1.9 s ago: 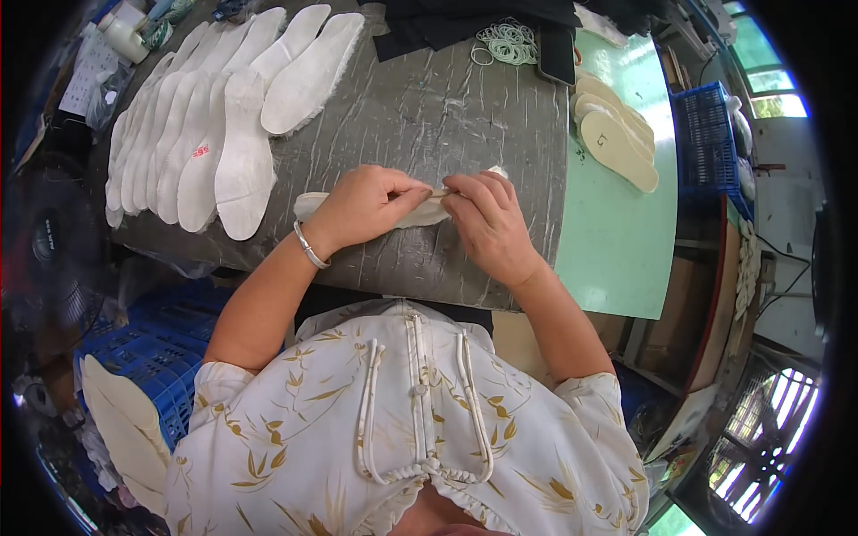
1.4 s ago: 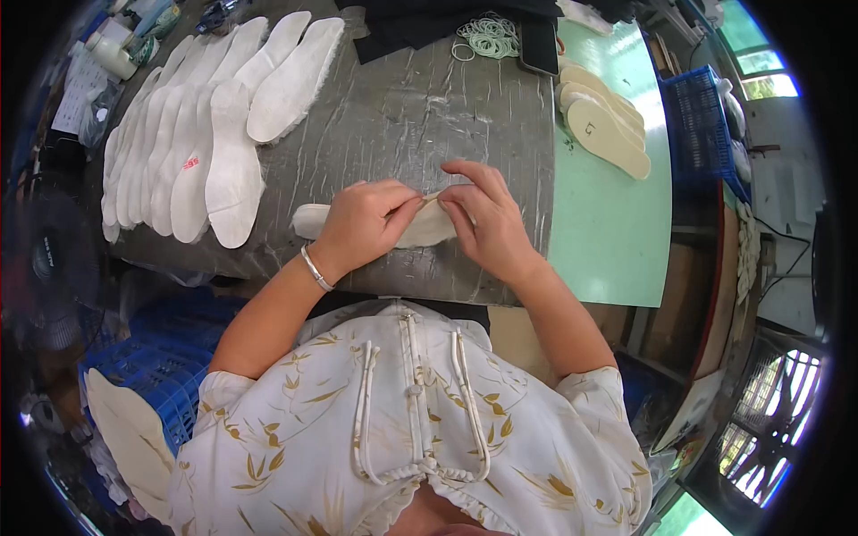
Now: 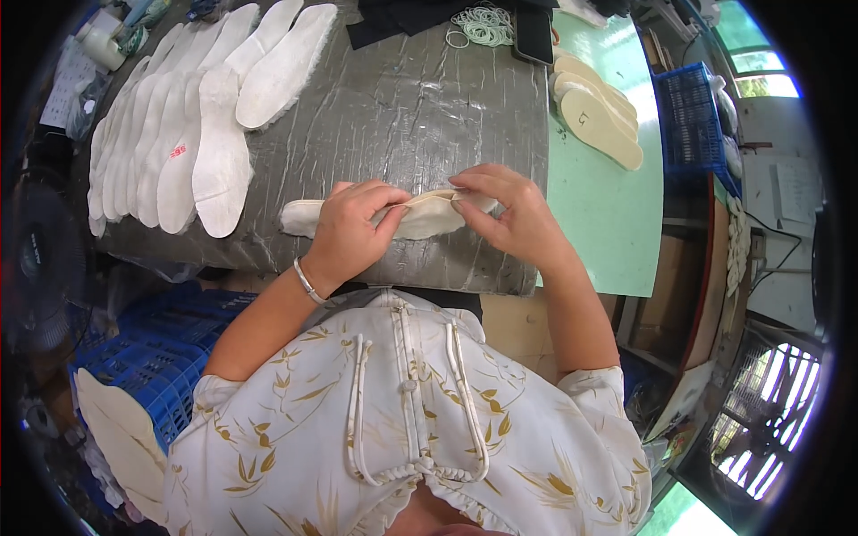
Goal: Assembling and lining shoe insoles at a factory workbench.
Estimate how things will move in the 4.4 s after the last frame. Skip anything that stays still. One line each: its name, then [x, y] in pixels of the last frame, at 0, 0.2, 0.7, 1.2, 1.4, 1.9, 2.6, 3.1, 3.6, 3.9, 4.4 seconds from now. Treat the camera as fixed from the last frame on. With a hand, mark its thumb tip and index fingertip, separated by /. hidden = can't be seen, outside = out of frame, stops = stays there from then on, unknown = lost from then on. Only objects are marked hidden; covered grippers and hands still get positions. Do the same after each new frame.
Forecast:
cream insole with white fleece lining: [397, 216] [397, 216] [399, 219] [398, 216] [398, 216] [394, 218] [386, 221] [385, 224] [384, 233] [374, 234] [384, 211]
left hand: [402, 212]/[405, 203] [404, 213]/[407, 205] [419, 226]/[422, 199] [438, 214]/[440, 204] [438, 215]/[440, 206] [437, 226]/[440, 203] [378, 218]/[384, 210] [374, 223]/[377, 206] [356, 241]/[360, 224] [333, 244]/[340, 213] [340, 220]/[345, 189]
right hand: [465, 202]/[458, 183] [455, 207]/[451, 190] [456, 210]/[453, 199] [460, 217]/[457, 206] [467, 216]/[458, 207] [465, 219]/[458, 211] [426, 223]/[426, 209] [433, 219]/[426, 210] [433, 238]/[426, 226] [437, 239]/[429, 226] [438, 215]/[435, 189]

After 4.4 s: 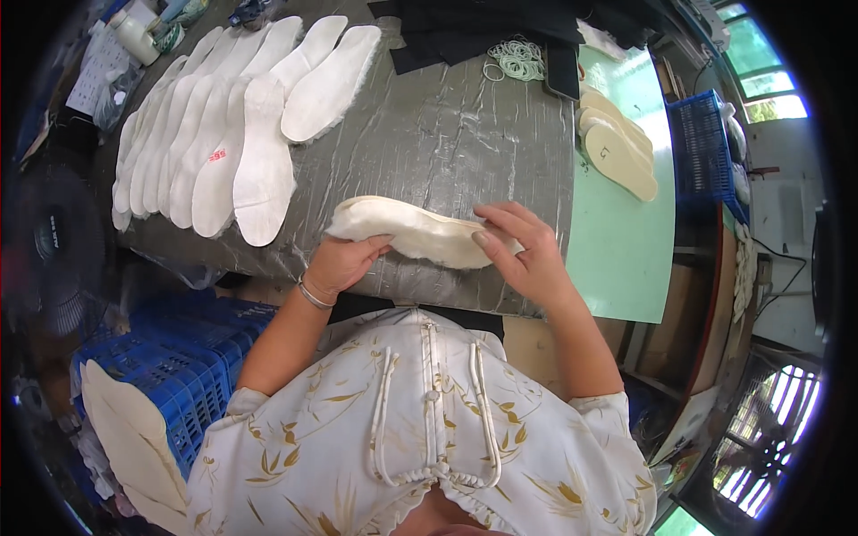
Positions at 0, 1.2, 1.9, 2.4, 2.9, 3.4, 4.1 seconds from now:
cream insole with white fleece lining: [425, 233] [443, 217] [437, 215] [452, 219] [461, 212] [467, 226] [456, 219]
left hand: [380, 239]/[385, 209] [412, 219]/[417, 195] [369, 180]/[380, 193] [387, 181]/[400, 188] [404, 187]/[411, 181] [394, 226]/[405, 201] [360, 216]/[368, 212]
right hand: [478, 239]/[475, 215] [431, 209]/[432, 190] [416, 230]/[412, 217] [417, 228]/[426, 190] [437, 225]/[437, 215] [427, 220]/[427, 206] [453, 221]/[446, 211]

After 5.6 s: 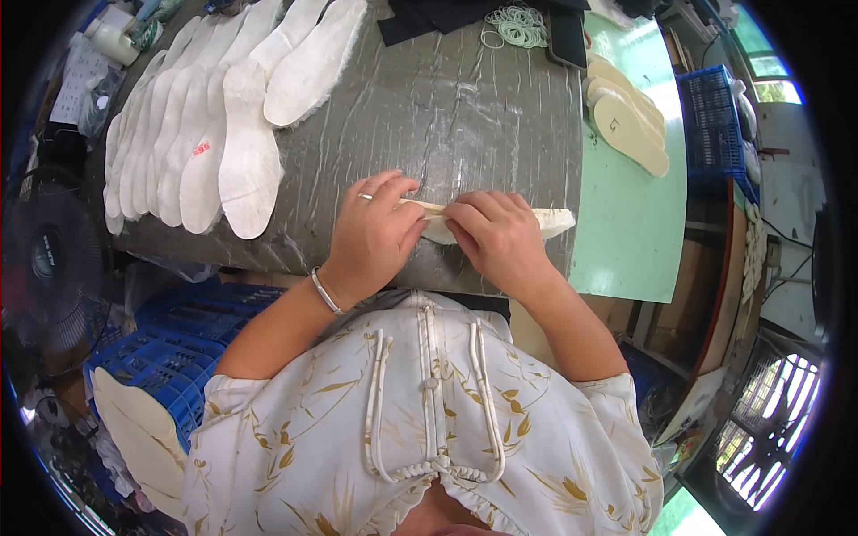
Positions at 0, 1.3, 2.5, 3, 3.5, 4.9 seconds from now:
cream insole with white fleece lining: [463, 222] [460, 246] [456, 285] [453, 290] [465, 257] [459, 261]
left hand: [419, 226]/[417, 216] [419, 242]/[410, 233] [411, 279]/[407, 281] [414, 282]/[407, 282] [418, 251]/[409, 249] [426, 254]/[412, 249]
right hand: [456, 228]/[455, 217] [462, 242]/[465, 236] [465, 275]/[461, 269] [461, 285]/[460, 279] [469, 259]/[474, 256] [441, 255]/[443, 243]

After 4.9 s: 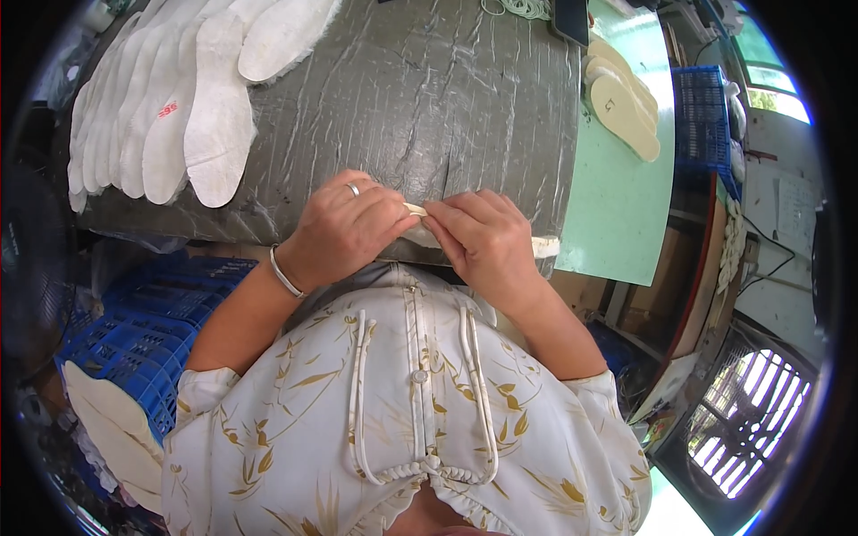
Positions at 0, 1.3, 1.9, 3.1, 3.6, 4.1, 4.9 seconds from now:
left hand: [413, 222]/[398, 216] [395, 218]/[399, 204] [388, 218]/[391, 208] [389, 202]/[377, 200] [384, 202]/[378, 201] [394, 216]/[385, 211] [393, 214]/[389, 213]
right hand: [430, 224]/[432, 211] [439, 219]/[437, 210] [438, 211]/[439, 205] [439, 208]/[442, 203] [441, 214]/[442, 208] [430, 224]/[428, 213] [424, 224]/[422, 213]

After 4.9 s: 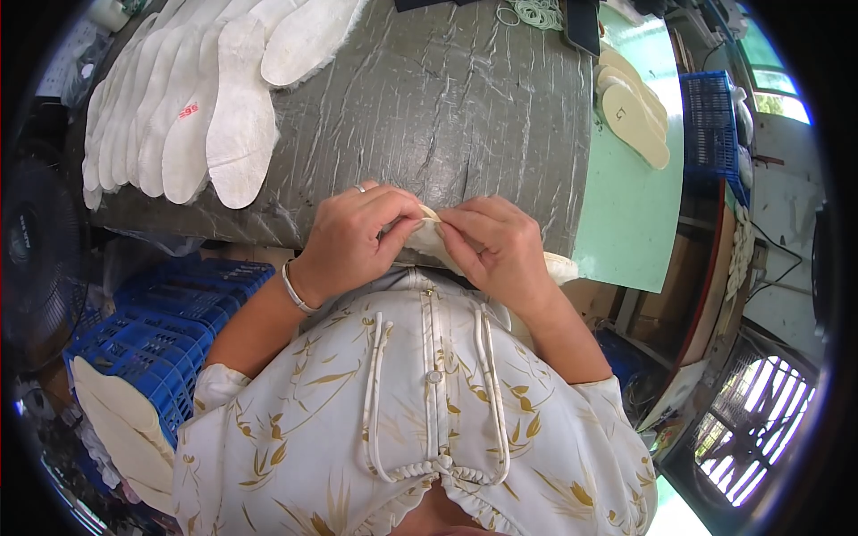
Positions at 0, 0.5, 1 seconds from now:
left hand: [416, 220]/[412, 218] [420, 221]/[426, 203] [432, 232]/[438, 206]
right hand: [446, 229]/[443, 219] [450, 221]/[447, 208] [469, 223]/[465, 209]

